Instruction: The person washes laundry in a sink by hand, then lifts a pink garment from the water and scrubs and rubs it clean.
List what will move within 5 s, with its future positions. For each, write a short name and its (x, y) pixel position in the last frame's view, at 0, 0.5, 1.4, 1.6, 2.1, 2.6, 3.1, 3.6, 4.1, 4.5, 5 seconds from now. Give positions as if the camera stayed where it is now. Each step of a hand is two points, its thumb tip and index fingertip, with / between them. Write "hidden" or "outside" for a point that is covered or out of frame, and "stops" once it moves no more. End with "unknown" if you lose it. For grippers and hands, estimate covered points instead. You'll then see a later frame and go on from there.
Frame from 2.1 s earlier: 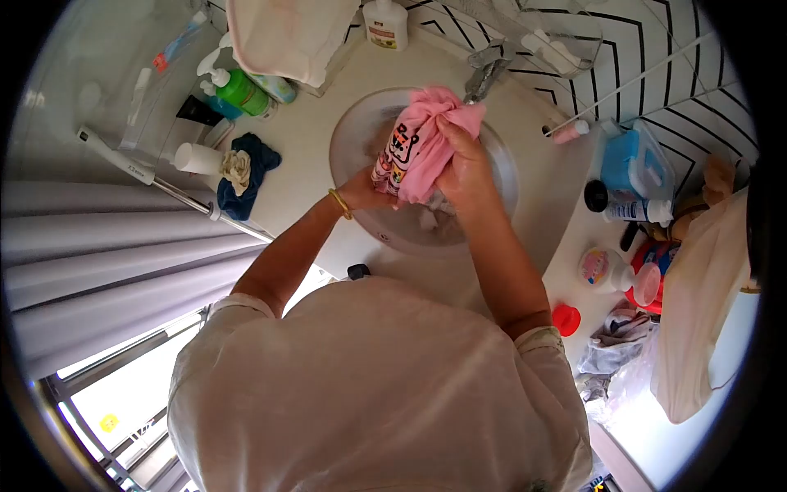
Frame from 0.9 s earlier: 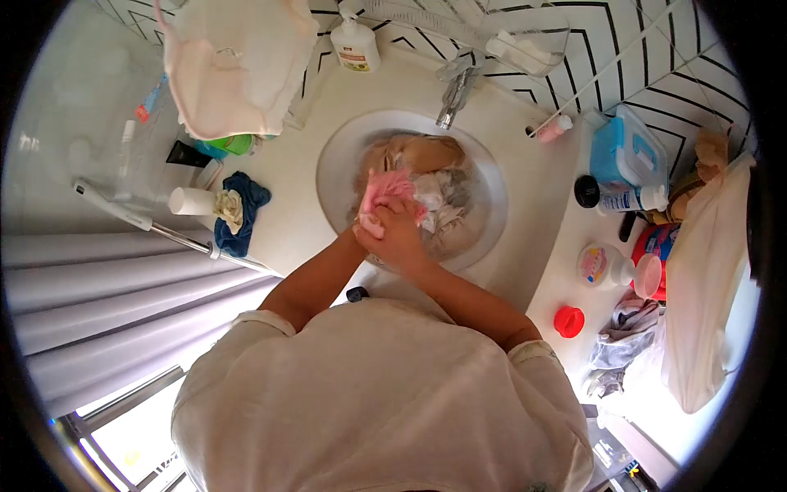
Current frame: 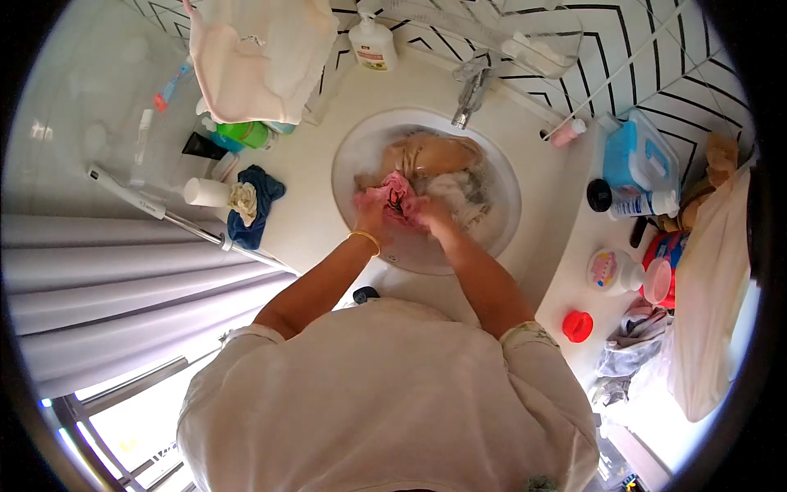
pink garment with cartoon print: (395, 199) (403, 193) (418, 198) (424, 219) (437, 232) (421, 237) (425, 248) (442, 280) (410, 255) (420, 228) (399, 242)
left hand: (383, 192)/(381, 190) (403, 180)/(418, 179) (404, 176)/(436, 182) (423, 192)/(439, 190) (398, 218)/(437, 213) (395, 220)/(426, 207) (398, 228)/(429, 220) (418, 269)/(456, 246) (408, 250)/(433, 232) (392, 237)/(421, 212) (397, 219)/(405, 207)
right hand: (414, 201)/(416, 206) (407, 190)/(413, 184) (413, 220)/(418, 203) (433, 194)/(443, 184) (488, 201)/(469, 206) (545, 345)/(553, 341) (566, 332)/(576, 327) (603, 327)/(594, 332) (423, 239)/(428, 226) (448, 197)/(426, 194) (405, 270)/(414, 247)

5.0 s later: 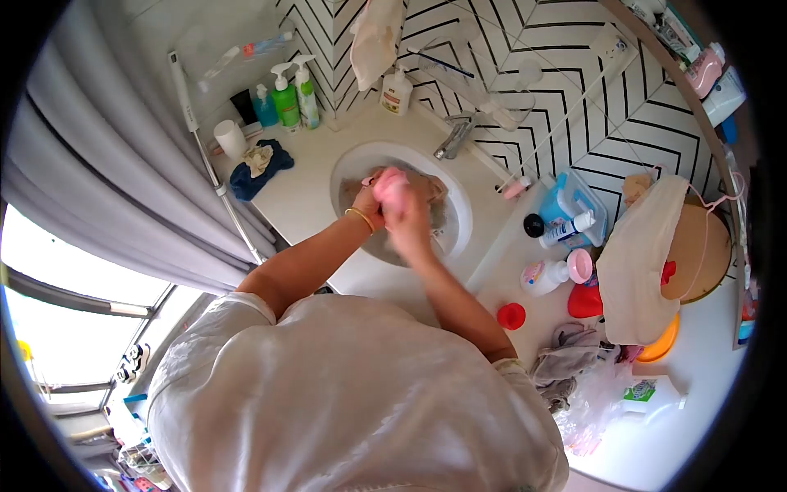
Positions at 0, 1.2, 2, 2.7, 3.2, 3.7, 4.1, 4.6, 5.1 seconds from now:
pink garment with cartoon print: (390, 187) (383, 179) (407, 182) (394, 181) (389, 172) (397, 186) (398, 189) (376, 231) (407, 206)
left hand: (390, 179)/(397, 173) (382, 173)/(386, 174) (393, 183)/(395, 175) (376, 156)/(384, 156) (397, 168)/(408, 174) (379, 153)/(392, 154) (376, 153)/(389, 160) (397, 177)/(400, 172) (404, 185)/(415, 186)
right hand: (393, 196)/(403, 183) (375, 179)/(379, 176) (421, 151)/(422, 149) (416, 178)/(415, 165) (385, 175)/(390, 178) (431, 162)/(426, 161) (429, 180)/(429, 168) (397, 165)/(402, 172) (457, 194)/(459, 185)

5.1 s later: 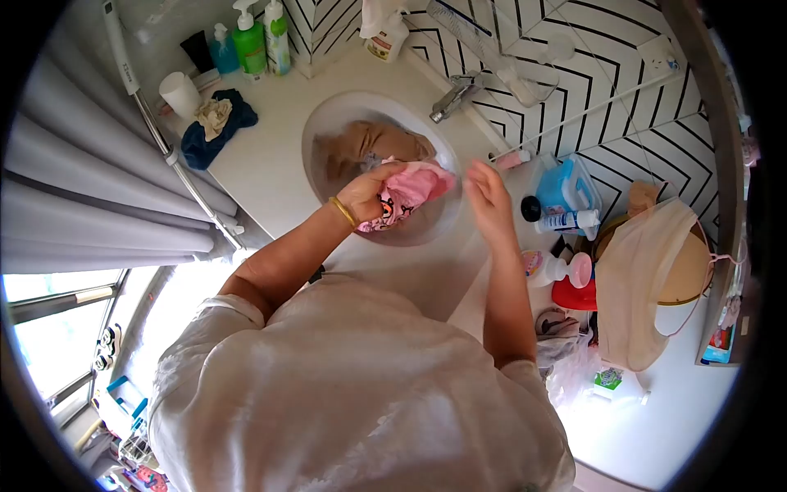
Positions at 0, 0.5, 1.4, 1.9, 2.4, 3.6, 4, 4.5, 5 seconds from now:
pink garment with cartoon print: (408, 192) (407, 198) (411, 197) (407, 196) (395, 217) (393, 179) (408, 166) (399, 164) (391, 161)
left hand: (406, 165)/(420, 166) (399, 165)/(423, 174) (405, 173)/(428, 177) (400, 158)/(422, 169) (407, 158)/(414, 160) (405, 107)/(416, 128) (365, 119)/(384, 138) (378, 135)/(392, 135) (388, 141)/(393, 139)
right hand: (470, 182)/(472, 169) (495, 308)/(502, 315) (438, 166)/(433, 163) (444, 159)/(432, 158) (416, 133)/(415, 151) (413, 135)/(414, 122) (435, 138)/(432, 126) (454, 157)/(439, 154) (401, 137)/(404, 143)

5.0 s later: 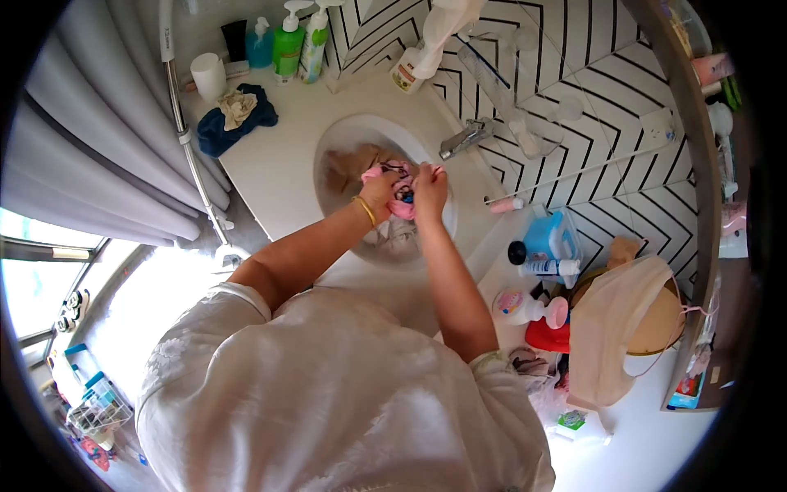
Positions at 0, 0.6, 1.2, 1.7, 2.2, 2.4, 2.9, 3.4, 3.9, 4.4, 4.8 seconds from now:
pink garment with cartoon print: (401, 188) (367, 181) (391, 181) (394, 183) (378, 169) (389, 180) (409, 184) (425, 176) (414, 185) (418, 182) (410, 205)
left hand: (401, 169)/(406, 168) (402, 179)/(404, 183) (409, 174)/(413, 173) (401, 165)/(403, 165) (397, 167)/(399, 168) (409, 178)/(410, 178) (409, 164)/(414, 158) (409, 149)/(420, 150) (419, 170)/(421, 167) (432, 174)/(437, 170) (436, 165)/(446, 186)
right hand: (415, 168)/(416, 174) (399, 182)/(402, 188) (420, 174)/(416, 179) (409, 174)/(408, 180) (381, 186)/(387, 190) (415, 172)/(414, 178) (441, 172)/(431, 179) (478, 199)/(473, 180) (435, 166)/(434, 172) (434, 184)/(431, 189) (468, 257)/(472, 250)

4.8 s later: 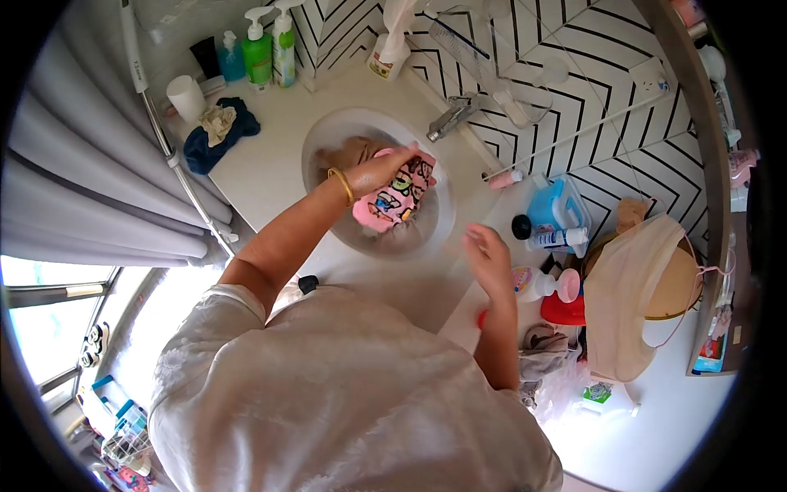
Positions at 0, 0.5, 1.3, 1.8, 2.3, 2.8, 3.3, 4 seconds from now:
pink garment with cartoon print: (396, 193) (398, 203) (393, 211) (401, 205) (406, 210) (403, 217) (406, 209) (424, 172)
left hand: (416, 148)/(432, 168) (403, 140)/(431, 182) (410, 240)/(416, 227) (402, 232)/(413, 227) (406, 229)/(418, 222) (408, 189)/(412, 193) (424, 184)/(422, 188) (386, 185)/(417, 216)
right hand: (466, 239)/(469, 231) (480, 323)/(488, 327) (438, 196)/(433, 209) (424, 218)/(430, 203) (442, 181)/(433, 182) (421, 162)/(420, 165) (429, 157)/(427, 166) (455, 148)/(444, 141)

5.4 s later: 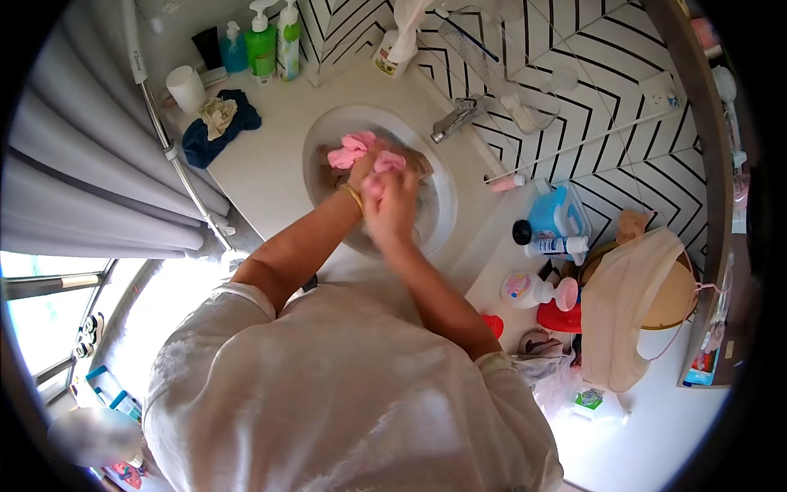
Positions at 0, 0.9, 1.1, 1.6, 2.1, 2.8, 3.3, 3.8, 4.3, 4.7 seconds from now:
pink garment with cartoon print: (371, 159) (374, 157) (390, 158) (384, 159) (373, 159) (412, 167) (430, 176) (412, 181) (437, 204) (433, 193)
left hand: (392, 157)/(400, 158) (401, 164)/(407, 167) (404, 151)/(413, 161) (405, 163)/(408, 162) (399, 168)/(402, 171) (386, 139)/(398, 139) (383, 170)/(390, 171) (335, 145)/(340, 159) (404, 138)/(433, 150) (445, 145)/(464, 158)
right hand: (393, 176)/(395, 171) (396, 173)/(400, 167) (415, 166)/(418, 164) (399, 173)/(403, 166) (393, 176)/(396, 180) (461, 169)/(455, 166) (472, 158)/(460, 142) (468, 167)/(460, 155) (477, 208)/(476, 185) (438, 227)/(444, 223)

